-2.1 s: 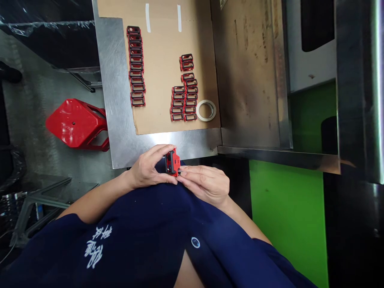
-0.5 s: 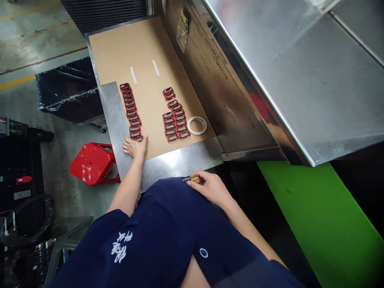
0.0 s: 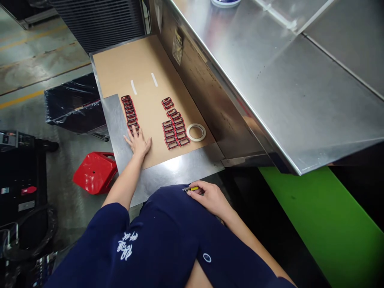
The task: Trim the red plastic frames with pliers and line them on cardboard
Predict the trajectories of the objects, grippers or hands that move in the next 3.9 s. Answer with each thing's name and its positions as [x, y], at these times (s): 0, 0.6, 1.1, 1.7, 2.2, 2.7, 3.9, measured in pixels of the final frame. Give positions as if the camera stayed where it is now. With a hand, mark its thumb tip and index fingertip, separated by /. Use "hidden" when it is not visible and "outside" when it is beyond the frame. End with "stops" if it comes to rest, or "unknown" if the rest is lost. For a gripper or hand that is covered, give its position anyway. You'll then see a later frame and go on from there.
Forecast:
small yellow-handled cutters: [191, 189] [190, 187] [188, 190] [188, 190] [179, 179] [181, 181] [186, 200]
red and black plastic frame: [167, 124] [167, 124] [167, 124] [160, 123] [170, 178] [173, 189] [165, 195]
left hand: [150, 139]/[140, 129] [151, 138]/[145, 130] [173, 149]/[173, 146] [164, 127]/[162, 128] [174, 189]/[174, 187] [175, 199]/[174, 179] [176, 205]/[174, 178]
right hand: [189, 192]/[189, 190] [187, 190]/[187, 189] [190, 192]/[188, 194] [189, 192]/[188, 194] [183, 181]/[180, 182] [184, 183]/[181, 185] [184, 208]/[180, 207]

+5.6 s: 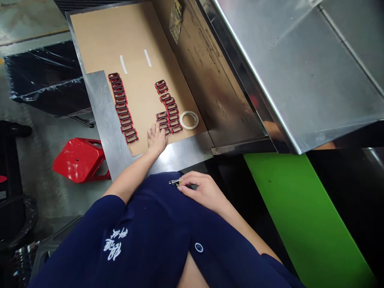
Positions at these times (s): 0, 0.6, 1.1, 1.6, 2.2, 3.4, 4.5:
small yellow-handled cutters: [176, 182] [178, 169] [188, 172] [183, 185] [183, 186] [177, 177] [177, 179]
red and black plastic frame: [165, 132] [170, 161] [162, 176] [167, 180] [166, 180] [149, 172] [133, 144]
left hand: [167, 140]/[166, 134] [167, 165]/[168, 156] [166, 188]/[167, 160] [169, 192]/[171, 165] [170, 192]/[172, 164] [158, 190]/[150, 162] [140, 144]/[119, 141]
right hand: [179, 187]/[179, 188] [183, 171]/[182, 172] [189, 178]/[189, 176] [179, 193]/[178, 193] [177, 193]/[175, 193] [180, 184]/[179, 181] [181, 182]/[180, 183]

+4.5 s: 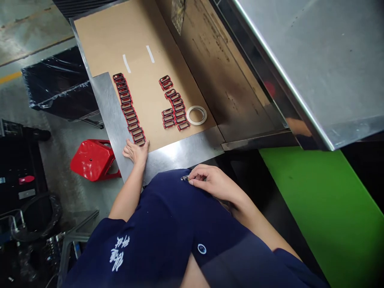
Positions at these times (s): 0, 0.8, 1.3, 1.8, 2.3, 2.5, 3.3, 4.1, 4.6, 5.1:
small yellow-handled cutters: [186, 178] [198, 170] [184, 168] [184, 183] [184, 184] [184, 184] [180, 187] [180, 174] [183, 168] [192, 159]
red and black plastic frame: [169, 124] [170, 153] [165, 175] [170, 181] [169, 181] [169, 181] [169, 182] [152, 177] [146, 162] [143, 149]
left hand: [147, 143]/[127, 141] [169, 151]/[169, 141] [170, 187]/[167, 159] [176, 193]/[175, 164] [177, 195]/[174, 165] [178, 194]/[174, 165] [177, 195]/[174, 166] [165, 192]/[150, 166] [154, 165]/[144, 158] [150, 149]/[129, 146]
right hand: [190, 181]/[189, 182] [198, 173]/[197, 175] [188, 177]/[186, 175] [184, 191]/[184, 191] [184, 191]/[183, 191] [184, 192]/[183, 192] [181, 193]/[178, 193] [186, 180]/[186, 177] [187, 171]/[188, 169] [191, 160]/[191, 158]

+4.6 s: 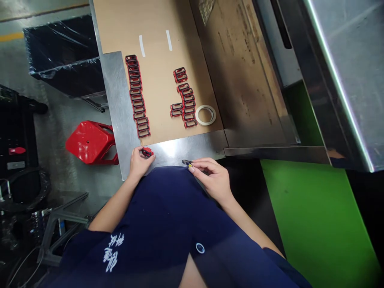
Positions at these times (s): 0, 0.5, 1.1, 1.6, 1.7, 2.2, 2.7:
small yellow-handled cutters: [188, 164] [195, 156] [202, 146] stops
red and black plastic frame: [146, 152] [145, 139] [145, 130] hidden hidden hidden hidden
left hand: [155, 157]/[145, 148] [152, 139]/[131, 133] [150, 129]/[142, 124] [154, 143]/[146, 129] [155, 142]/[149, 128] [154, 130]/[148, 118] [185, 162]/[190, 152]
right hand: [190, 168]/[191, 166] [193, 157]/[192, 156] [200, 148]/[202, 145] [177, 142]/[178, 131] [172, 139]/[172, 129] [182, 160]/[183, 153] [208, 179]/[207, 181]

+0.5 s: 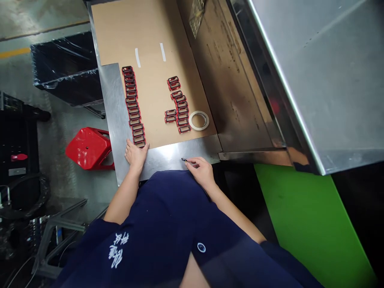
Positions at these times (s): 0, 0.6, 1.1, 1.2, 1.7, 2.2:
small yellow-handled cutters: [188, 162] [197, 151] stops
red and black plastic frame: [141, 145] [141, 136] hidden hidden hidden hidden
left hand: [148, 145]/[127, 139] [146, 136]/[138, 130] [150, 149]/[142, 135] [151, 147]/[145, 135] [150, 136]/[144, 124] [179, 168]/[185, 158]
right hand: [187, 163]/[187, 161] [195, 153]/[197, 150] [172, 148]/[173, 137] [167, 145]/[167, 135] [178, 165]/[178, 158] [204, 184]/[203, 186]

